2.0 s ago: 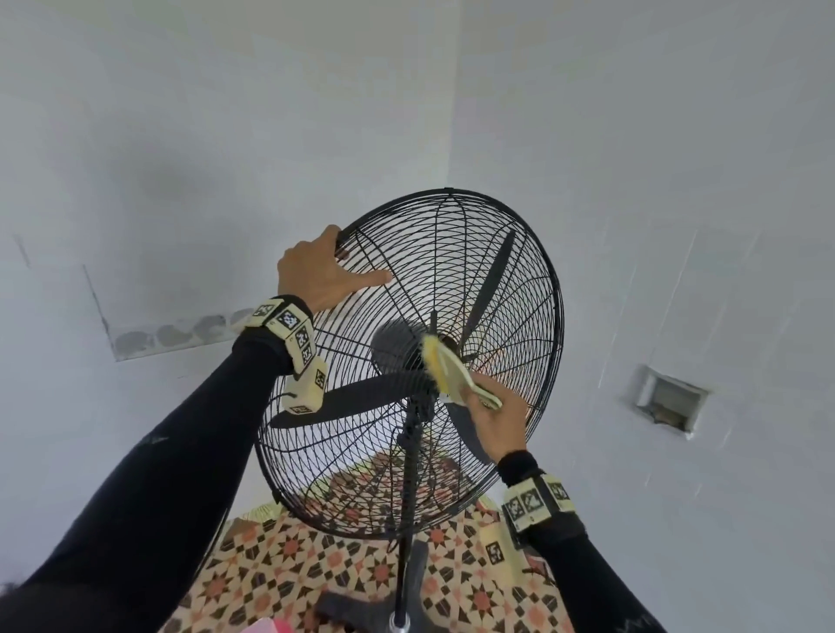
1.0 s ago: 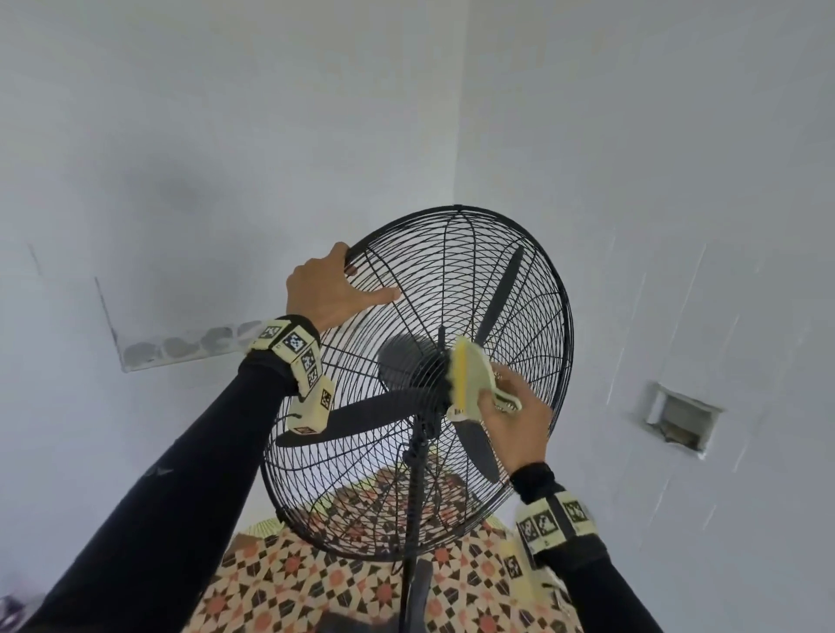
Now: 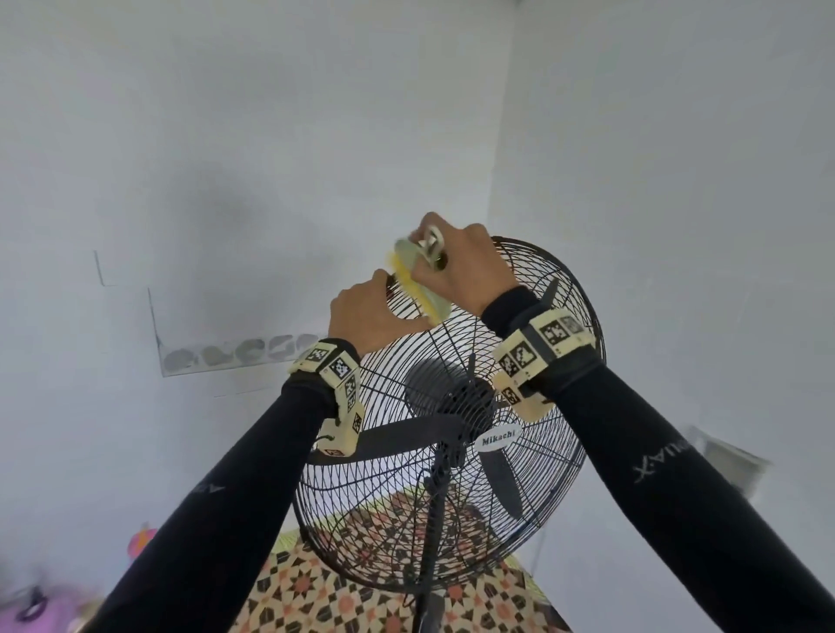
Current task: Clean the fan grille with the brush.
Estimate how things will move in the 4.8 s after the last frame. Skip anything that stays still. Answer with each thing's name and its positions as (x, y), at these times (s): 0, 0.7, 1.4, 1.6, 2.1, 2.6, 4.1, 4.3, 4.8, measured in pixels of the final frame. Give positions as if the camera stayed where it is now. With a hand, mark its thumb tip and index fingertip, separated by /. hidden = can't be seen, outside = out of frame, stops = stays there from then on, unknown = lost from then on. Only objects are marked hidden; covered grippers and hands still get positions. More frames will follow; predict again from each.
yellow scrub brush: (419, 277) (448, 324) (482, 395) (495, 414) (482, 387) (488, 413) (344, 357) (375, 291) (349, 372)
black pedestal fan: (454, 411) (453, 409) (454, 409) (455, 409) (461, 410) (475, 409) (428, 429) (427, 419) (437, 428)
left hand: (436, 319)/(389, 288) (429, 339)/(387, 289) (433, 337)/(389, 287) (431, 336)/(386, 288) (434, 337)/(390, 291) (417, 350)/(365, 304) (371, 411)/(337, 372) stops
right hand: (412, 260)/(420, 249) (446, 344)/(444, 306) (485, 417)/(480, 387) (491, 427)/(488, 396) (489, 419)/(488, 381) (495, 443)/(486, 414) (391, 389)/(337, 378) (414, 329)/(368, 312) (394, 409)/(342, 390)

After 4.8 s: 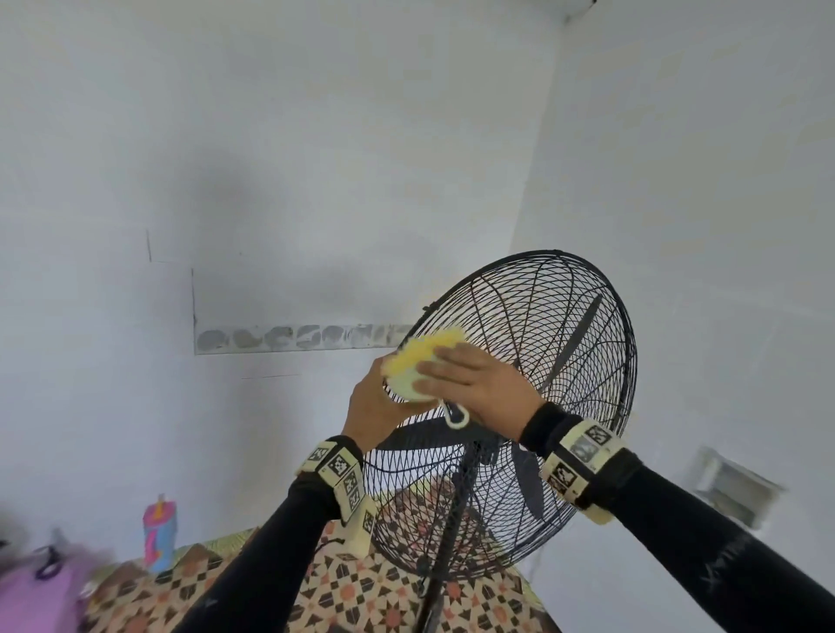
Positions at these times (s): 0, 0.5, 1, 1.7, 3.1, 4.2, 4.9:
yellow scrub brush: (423, 364) (478, 294) (451, 350) (472, 346) (472, 400) (496, 423) (538, 406)
black pedestal fan: (496, 424) (497, 414) (502, 413) (503, 409) (508, 402) (521, 405) (514, 403)
left hand: (434, 400)/(397, 362) (438, 402)/(401, 362) (434, 398)/(398, 359) (435, 398)/(396, 358) (428, 387)/(393, 353) (421, 387)/(390, 364) (416, 380)/(385, 360)
right hand: (461, 403)/(419, 380) (504, 343)/(467, 309) (471, 408)/(443, 361) (482, 413)/(462, 352) (491, 445)/(482, 396) (507, 452)/(506, 416) (541, 437)/(545, 413)

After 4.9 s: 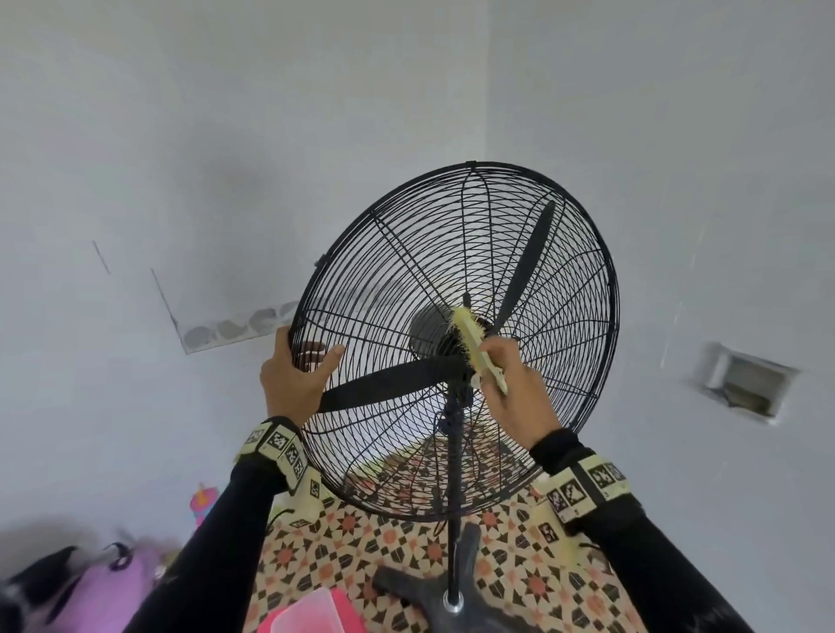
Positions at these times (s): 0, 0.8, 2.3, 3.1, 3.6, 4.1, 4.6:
yellow scrub brush: (474, 342) (472, 346) (505, 357) (444, 371) (455, 362) (263, 304) (299, 334)
black pedestal fan: (454, 343) (452, 346) (447, 348) (441, 346) (438, 353) (427, 351) (417, 355)
left hand: (337, 342)/(306, 327) (338, 343)/(308, 331) (340, 349)/(311, 336) (339, 346)/(308, 330) (344, 353)/(312, 336) stops
right hand: (484, 375)/(480, 349) (481, 385)/(475, 349) (503, 397)/(504, 368) (469, 399)/(458, 372) (470, 375)/(476, 351) (271, 309)/(273, 282) (287, 339)/(290, 339)

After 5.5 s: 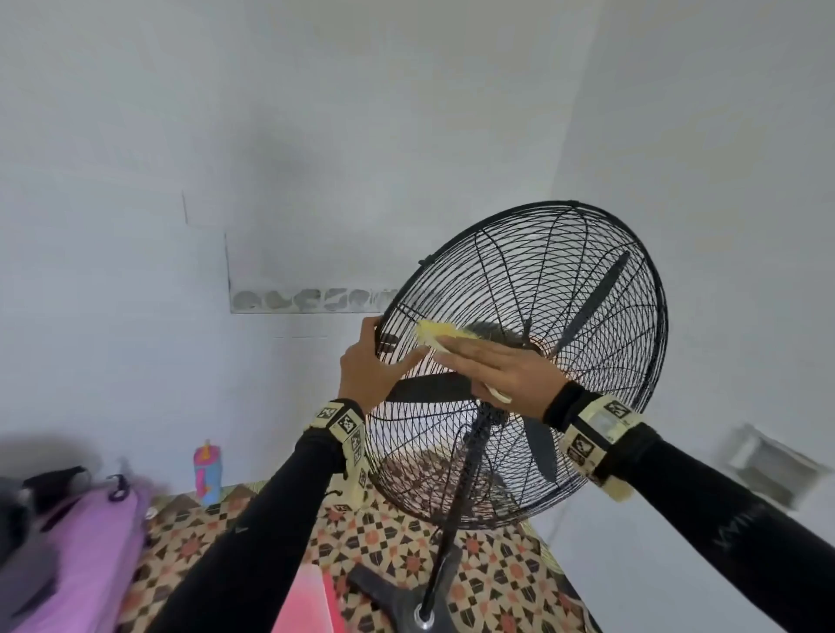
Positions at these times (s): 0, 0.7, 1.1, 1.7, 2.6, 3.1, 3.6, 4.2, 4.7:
yellow scrub brush: (446, 341) (510, 375) (531, 387) (550, 393) (535, 395) (490, 350) (378, 381) (382, 414) (403, 357)
black pedestal fan: (511, 362) (531, 366) (534, 365) (538, 365) (541, 365) (531, 363) (492, 360) (495, 367) (505, 366)
left hand: (424, 346)/(388, 324) (431, 346)/(396, 325) (433, 346)/(397, 325) (433, 348)/(397, 335) (418, 374)/(375, 368) (368, 373)/(377, 373) (321, 351)/(370, 381) (324, 355)/(375, 381) (321, 360)/(371, 382)
right hand: (472, 385)/(446, 355) (522, 412)/(504, 384) (542, 420)/(526, 394) (561, 428)/(547, 399) (553, 442)/(536, 409) (493, 383)/(491, 336) (398, 429)/(356, 400) (417, 466)/(368, 448) (434, 404)/(380, 370)

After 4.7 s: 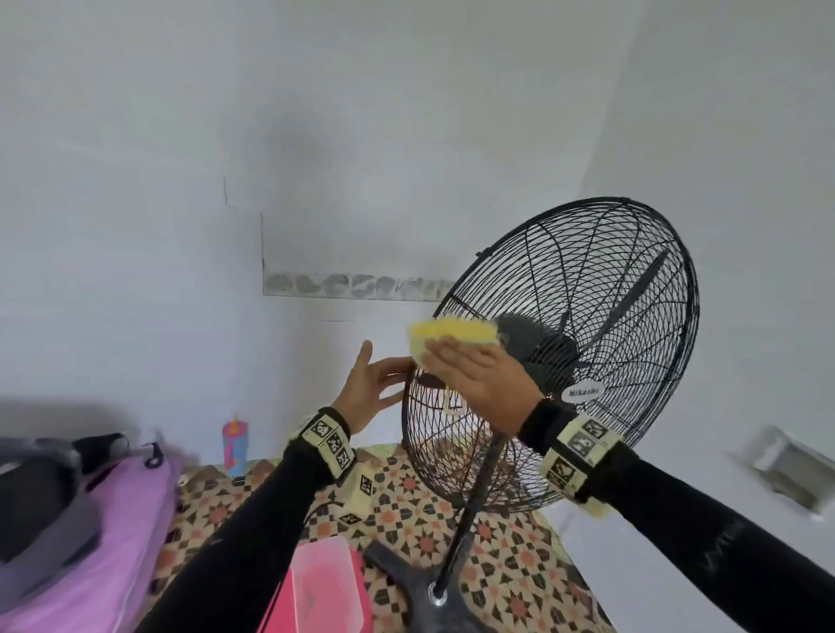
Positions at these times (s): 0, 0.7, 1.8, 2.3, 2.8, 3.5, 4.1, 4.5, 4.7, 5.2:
yellow scrub brush: (451, 341) (448, 382) (462, 382) (455, 401) (503, 356) (528, 363) (512, 385) (551, 376) (534, 402) (560, 368)
black pedestal fan: (545, 355) (555, 353) (540, 352) (541, 353) (556, 349) (563, 350) (558, 352) (564, 351) stops
left hand: (370, 341)/(414, 364) (416, 328)/(414, 344) (446, 295)/(449, 319) (443, 291)/(455, 310) (451, 292)/(456, 315) (456, 296)/(462, 322) (445, 297)/(454, 322) (454, 299)/(457, 324) stops
right hand: (478, 387)/(430, 352) (458, 411)/(439, 384) (475, 388)/(472, 385) (473, 396)/(468, 396) (522, 363)/(515, 368) (541, 369)/(539, 375) (536, 382)/(529, 385) (571, 384)/(565, 384) (548, 405)/(539, 406) (576, 383)/(567, 383)

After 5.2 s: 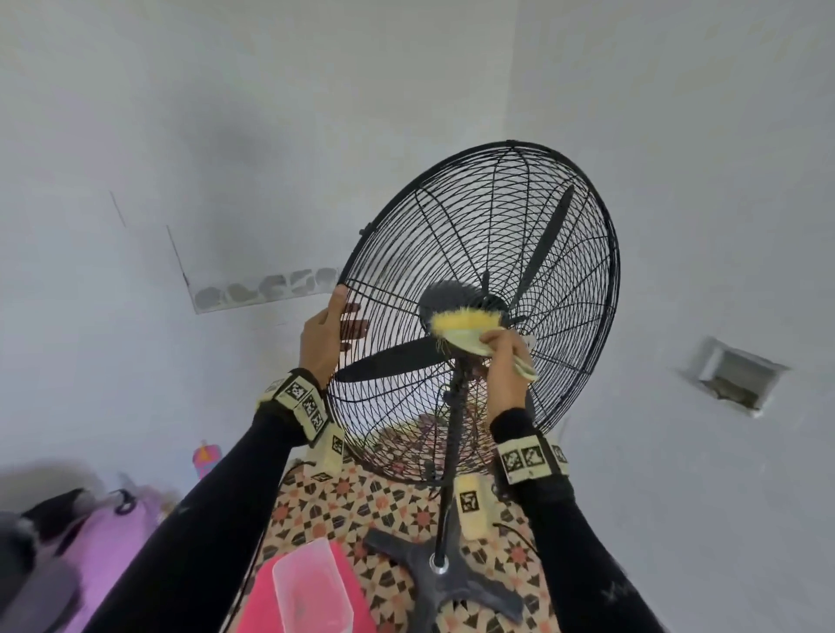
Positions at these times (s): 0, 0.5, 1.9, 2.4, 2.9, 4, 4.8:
yellow scrub brush: (471, 332) (465, 367) (495, 374) (524, 356) (462, 385) (384, 393) (285, 426)
black pedestal fan: (474, 312) (470, 314) (469, 315) (472, 313) (461, 310) (422, 314) (418, 318)
left hand: (341, 283)/(364, 308) (340, 282)/(363, 307) (336, 284)/(361, 309) (339, 283)/(365, 308) (334, 283)/(359, 307) (324, 337)/(346, 360) (327, 341)/(349, 352)
right hand: (490, 343)/(478, 346) (485, 369)/(474, 374) (513, 368)/(506, 371) (538, 362)/(529, 366) (482, 379)/(479, 384) (410, 367)/(401, 377) (272, 431)/(269, 435)

